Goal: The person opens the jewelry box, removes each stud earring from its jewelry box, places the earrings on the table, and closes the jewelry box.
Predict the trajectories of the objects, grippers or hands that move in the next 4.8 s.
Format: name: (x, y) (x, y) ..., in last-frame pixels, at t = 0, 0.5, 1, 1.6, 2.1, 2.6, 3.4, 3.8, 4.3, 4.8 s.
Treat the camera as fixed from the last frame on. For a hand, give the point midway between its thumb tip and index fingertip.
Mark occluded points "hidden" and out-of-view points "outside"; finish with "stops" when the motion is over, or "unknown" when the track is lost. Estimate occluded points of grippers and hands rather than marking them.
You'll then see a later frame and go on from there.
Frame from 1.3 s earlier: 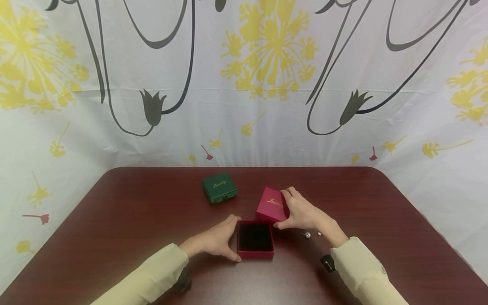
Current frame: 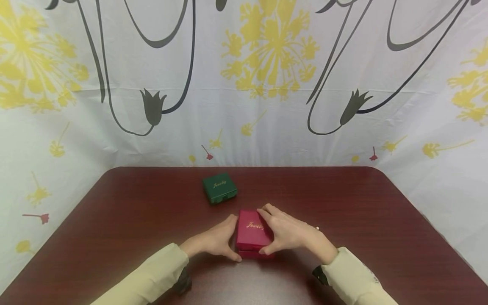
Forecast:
right hand: (262, 231) (263, 235) (263, 235) (262, 236) (262, 235) (263, 236) (265, 238) stops

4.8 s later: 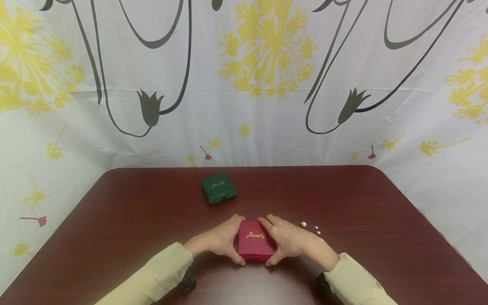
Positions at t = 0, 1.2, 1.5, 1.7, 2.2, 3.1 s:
red jewelry box lid with gold lettering: (255, 237) (256, 234) (258, 223) (260, 214) (263, 200) (264, 190)
red jewelry box base with black lining: (255, 249) (256, 245) (258, 234) (260, 225) (263, 210) (264, 198)
left hand: (252, 244) (252, 236) (253, 223) (255, 215) (258, 202) (264, 196)
right hand: (266, 241) (266, 237) (268, 226) (270, 218) (273, 203) (276, 192)

